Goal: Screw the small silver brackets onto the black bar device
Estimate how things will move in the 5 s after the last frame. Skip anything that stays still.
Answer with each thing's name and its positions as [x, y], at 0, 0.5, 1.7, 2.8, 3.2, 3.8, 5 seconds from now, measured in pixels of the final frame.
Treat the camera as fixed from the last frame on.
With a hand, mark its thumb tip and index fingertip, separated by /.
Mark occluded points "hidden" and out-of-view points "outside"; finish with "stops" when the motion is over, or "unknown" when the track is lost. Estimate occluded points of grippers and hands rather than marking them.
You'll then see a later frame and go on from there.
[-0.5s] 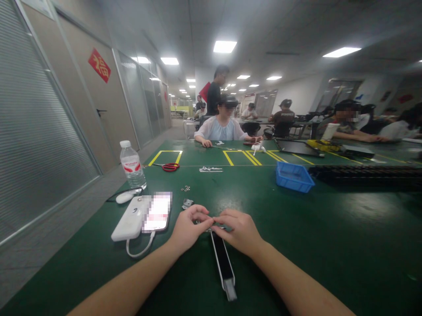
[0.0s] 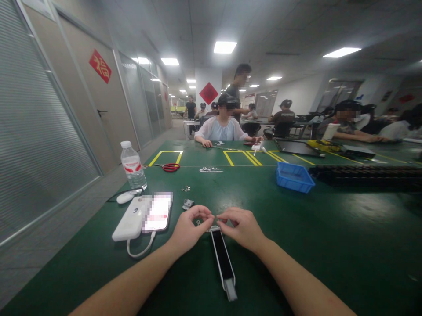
left hand: [212, 220]/[210, 216] [209, 234]/[211, 233] [211, 232]/[212, 231] [200, 225]/[205, 222] [199, 223]/[201, 225] [197, 224]/[200, 225] [203, 227]/[206, 228]
right hand: [219, 223]/[217, 222] [225, 231]/[224, 229] [222, 231]/[221, 229] [225, 228]/[223, 227] stops

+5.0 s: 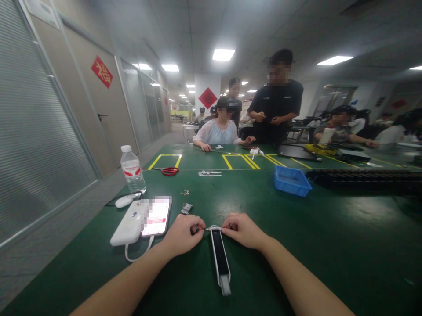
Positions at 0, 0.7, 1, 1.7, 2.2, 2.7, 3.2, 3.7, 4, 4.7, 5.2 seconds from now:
left hand: [201, 231]/[205, 232] [204, 232]/[206, 232] [205, 233]/[207, 231] [207, 233]/[208, 232] [207, 233]/[209, 232] [207, 233]/[209, 232] [207, 233]/[210, 231] [203, 234]/[209, 223] [193, 230]/[203, 225] [192, 226]/[200, 222] [197, 228]/[198, 228]

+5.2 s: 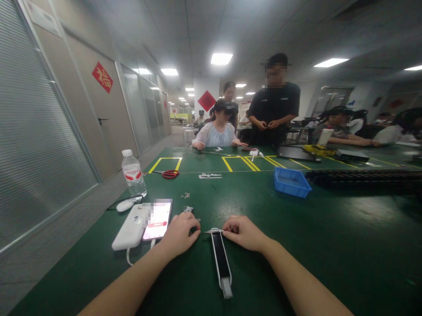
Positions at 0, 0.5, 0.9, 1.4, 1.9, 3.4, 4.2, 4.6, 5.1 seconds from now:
left hand: [198, 231]/[199, 231] [198, 231]/[200, 233] [198, 231]/[200, 232] [198, 232]/[201, 233] [198, 232]/[199, 232] [212, 232]/[215, 230] [209, 232]/[212, 230] [210, 233]/[212, 233] [207, 236]/[212, 234]
right hand: [225, 233]/[224, 235] [225, 233]/[224, 235] [224, 233]/[223, 235] [224, 233]/[223, 235] [225, 233]/[223, 235] [218, 232]/[216, 235] [234, 226]/[234, 229] [232, 232]/[232, 233] [228, 233]/[228, 233]

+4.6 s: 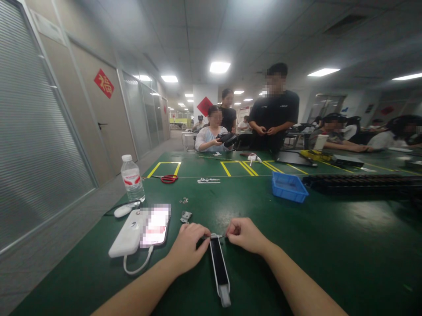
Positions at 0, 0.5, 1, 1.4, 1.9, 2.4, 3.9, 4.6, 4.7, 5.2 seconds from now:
right hand: [231, 238]/[230, 239] [227, 239]/[227, 239] [224, 240]/[226, 239] [223, 241]/[220, 230] [221, 240]/[217, 230] [221, 242]/[215, 231] [222, 239]/[221, 239] stops

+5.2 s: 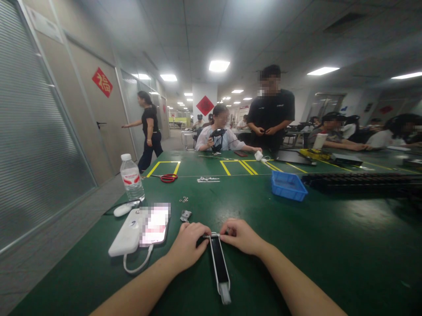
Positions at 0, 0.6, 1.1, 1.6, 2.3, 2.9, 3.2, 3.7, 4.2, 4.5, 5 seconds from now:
left hand: [206, 241]/[211, 239] [205, 242]/[211, 239] [205, 241]/[211, 239] [205, 241]/[211, 239] [205, 242]/[211, 239] [206, 241]/[211, 239] [206, 241]/[211, 239] [205, 241]/[211, 238] [191, 236]/[202, 218] [186, 228]/[196, 214] [193, 233]/[204, 226]

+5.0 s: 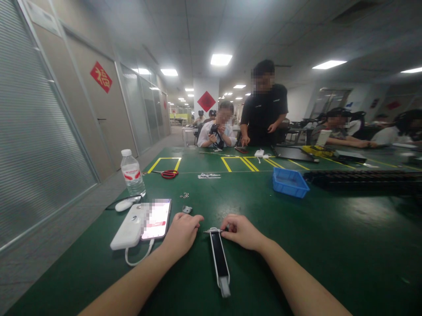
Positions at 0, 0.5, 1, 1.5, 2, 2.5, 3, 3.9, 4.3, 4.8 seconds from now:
small silver nut: [200, 223] [202, 226] [205, 230] stops
left hand: [194, 228]/[204, 222] [201, 228]/[208, 227] [203, 230]/[208, 228] [201, 232]/[208, 231] [202, 233]/[207, 233] [203, 233]/[207, 233] [203, 232]/[204, 233] [205, 233]/[206, 234] [204, 232]/[206, 232] [203, 231]/[207, 227]

